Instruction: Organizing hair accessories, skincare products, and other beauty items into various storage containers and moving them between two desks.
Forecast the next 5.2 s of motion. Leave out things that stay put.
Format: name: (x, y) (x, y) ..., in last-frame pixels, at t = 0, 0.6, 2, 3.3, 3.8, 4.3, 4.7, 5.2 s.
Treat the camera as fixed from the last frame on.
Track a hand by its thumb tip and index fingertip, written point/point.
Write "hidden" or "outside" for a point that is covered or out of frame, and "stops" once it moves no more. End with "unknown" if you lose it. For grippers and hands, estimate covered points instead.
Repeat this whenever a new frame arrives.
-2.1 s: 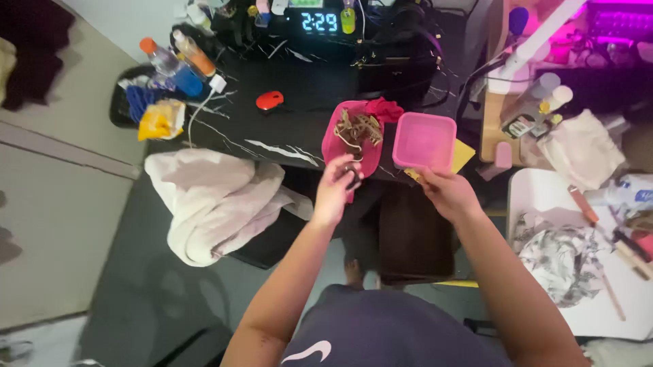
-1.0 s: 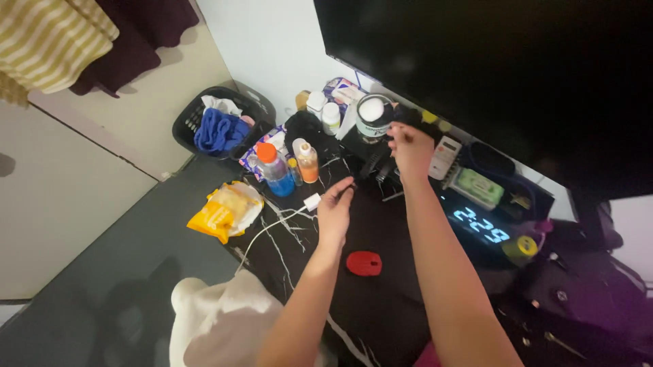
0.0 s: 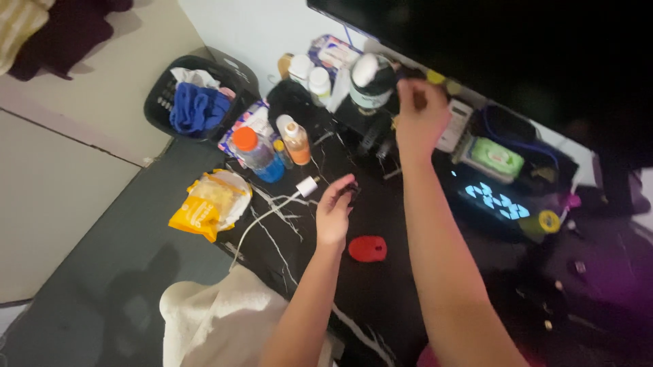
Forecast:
small black hair accessory: (352, 190) outside outside hidden hidden hidden hidden hidden
red scrunchie: (535, 355) (535, 355) (535, 355) (535, 355) (527, 344) (494, 335) (520, 338) (520, 338)
left hand: (348, 193)/(351, 178) outside/(500, 366) outside outside (495, 347)/(492, 330) (465, 323)/(472, 301) outside outside
right hand: (403, 85)/(408, 86) outside outside outside (536, 363)/(538, 358) (510, 354)/(504, 332) outside outside

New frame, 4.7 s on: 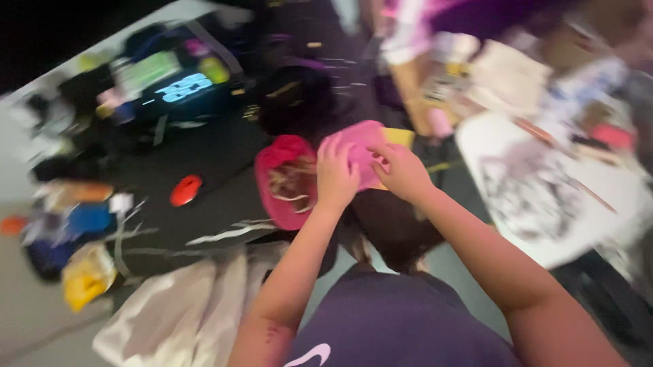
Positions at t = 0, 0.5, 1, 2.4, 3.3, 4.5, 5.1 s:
white patterned fabric pouch: (531, 192) (531, 192) (531, 192) (531, 192) (515, 200) (534, 190) (530, 189)
orange lip gloss tube: (533, 131) (533, 131) (533, 131) (561, 181) (490, 180) hidden hidden
cream cosmetic tube: (602, 161) (602, 161) (602, 161) (614, 185) hidden hidden hidden
left hand: (354, 162)/(352, 143) (522, 195)/(527, 177) (523, 151)/(531, 139) (567, 174)/(575, 168) (504, 192)/(484, 179) (510, 190)/(512, 176) (503, 169)/(504, 163)
right hand: (371, 165)/(368, 150) (564, 184)/(570, 176) (580, 190)/(593, 179) (616, 176)/(584, 180) (525, 194)/(515, 188) (580, 193)/(593, 182) (577, 192)/(580, 190)

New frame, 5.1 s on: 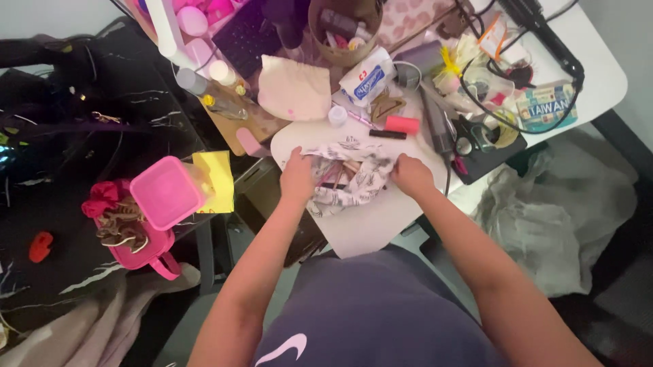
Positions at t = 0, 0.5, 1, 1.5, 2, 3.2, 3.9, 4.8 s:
white patterned fabric pouch: (349, 177) (337, 174) (338, 180) (339, 168) (351, 176) (344, 161) (347, 176) (332, 177)
cream cosmetic tube: hidden hidden hidden hidden hidden hidden (353, 56) (321, 9)
coral pink cosmetic tube: (402, 124) (402, 124) (402, 124) (402, 124) (402, 124) (402, 124) (402, 124) (360, 147)
slim black cosmetic tube: (388, 134) (388, 134) (388, 134) (388, 134) (388, 134) (388, 134) (388, 134) (374, 131)
left hand: (310, 167)/(309, 161) (296, 180)/(301, 158) (322, 178)/(324, 146) (302, 174)/(299, 137) (322, 184)/(328, 146) (326, 175)/(329, 133) (328, 171)/(325, 125) (317, 201)/(324, 162)
right hand: (396, 169)/(401, 165) (380, 167)/(385, 163) (344, 168)/(344, 162) (360, 185)/(346, 159) (387, 134)/(387, 127) (347, 151)/(351, 142) (353, 58)/(353, 40) (366, 170)/(367, 153)

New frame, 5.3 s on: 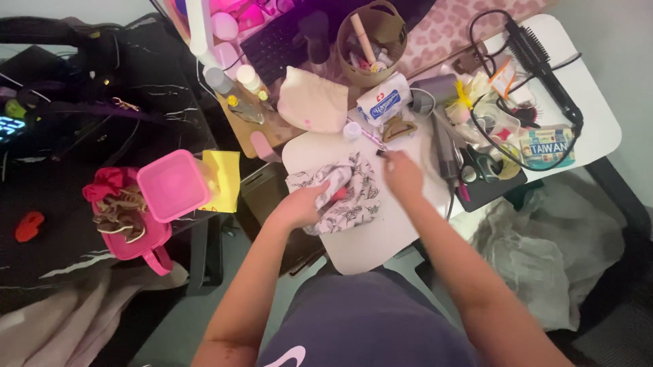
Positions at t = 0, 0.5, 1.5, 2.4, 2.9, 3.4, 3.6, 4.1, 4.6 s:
white patterned fabric pouch: (339, 196) (347, 192) (343, 202) (337, 191) (338, 196) (344, 188) (342, 189) (357, 190) (365, 195)
slim black cosmetic tube: (383, 154) (381, 159) (374, 114) hidden hidden hidden hidden hidden hidden
slim lilac cosmetic pen: (372, 139) (372, 139) (372, 139) (372, 139) (365, 141) (389, 151) hidden hidden hidden
olive brown claw hair clip: (398, 128) (398, 128) (398, 128) (398, 128) (398, 128) (398, 128) (398, 128) (398, 128) (392, 141)
left hand: (316, 219)/(329, 185) (344, 189)/(335, 156) (354, 125)/(337, 111) (359, 223)/(345, 210) (316, 184)/(309, 175) (318, 191)/(320, 162) (321, 190)/(325, 158) (328, 188)/(335, 161) (357, 192)/(356, 170)
right hand: (386, 162)/(384, 156) (384, 172)/(378, 169) (370, 127)/(374, 118) (400, 181)/(402, 172) (366, 161)/(372, 153) (379, 176)/(390, 176) (342, 194)/(342, 186) (375, 186)/(378, 183) (398, 137)/(398, 134)

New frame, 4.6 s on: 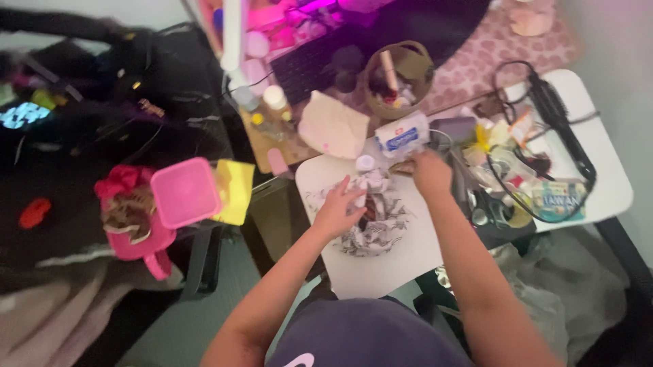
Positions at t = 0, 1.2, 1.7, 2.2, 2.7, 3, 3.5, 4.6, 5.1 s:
white patterned fabric pouch: (371, 216) (327, 211) stops
olive brown claw hair clip: (405, 167) (118, 206) (104, 204) (105, 198) stops
colorful printed cards: hidden hidden hidden hidden hidden hidden (390, 180) (388, 164) (403, 155)
left hand: (364, 212)/(366, 190) (143, 241)/(133, 233) (148, 231)/(147, 222) (145, 239)/(136, 234) (254, 238)/(247, 214) (342, 239)/(340, 216) (385, 246)/(383, 225) (354, 215)/(351, 203) (361, 215)/(358, 205)
right hand: (411, 163)/(412, 160) (126, 196)/(138, 186) (107, 209)/(110, 178) (115, 197)/(119, 183) (294, 201)/(303, 190) (407, 214)/(424, 203) (445, 203)/(451, 195) (388, 166)/(404, 163) (419, 169)/(425, 168)

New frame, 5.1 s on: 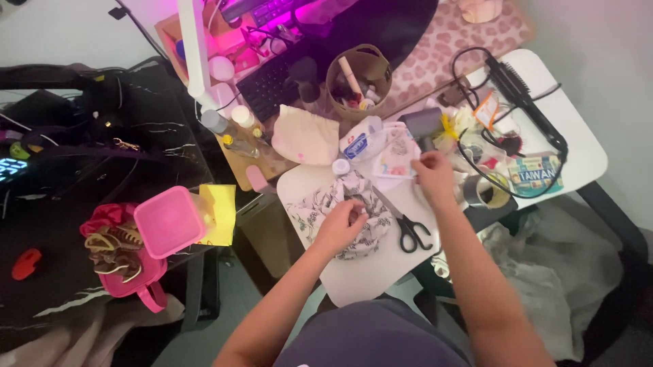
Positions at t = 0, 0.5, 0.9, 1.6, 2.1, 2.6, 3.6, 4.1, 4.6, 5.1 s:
colorful printed cards: (397, 151) (399, 187) (367, 206) (364, 208) (380, 225) (376, 224) (270, 208) (227, 216) (203, 208) (209, 221)
left hand: (366, 217)/(361, 207) (362, 176)/(379, 178) (370, 218)/(379, 210) (354, 197)/(370, 197) (377, 220)/(379, 206) (371, 214)/(374, 207) (250, 204)/(255, 204) (200, 215)/(165, 212) (213, 215)/(171, 209) (338, 228)/(334, 205)
right hand: (414, 162)/(420, 159) (422, 202)/(424, 191) (378, 240)/(372, 239) (397, 207)/(394, 193) (399, 203)/(403, 183) (390, 203)/(399, 184) (301, 198)/(300, 191) (252, 216)/(257, 212) (226, 217)/(238, 211) (363, 206)/(367, 199)

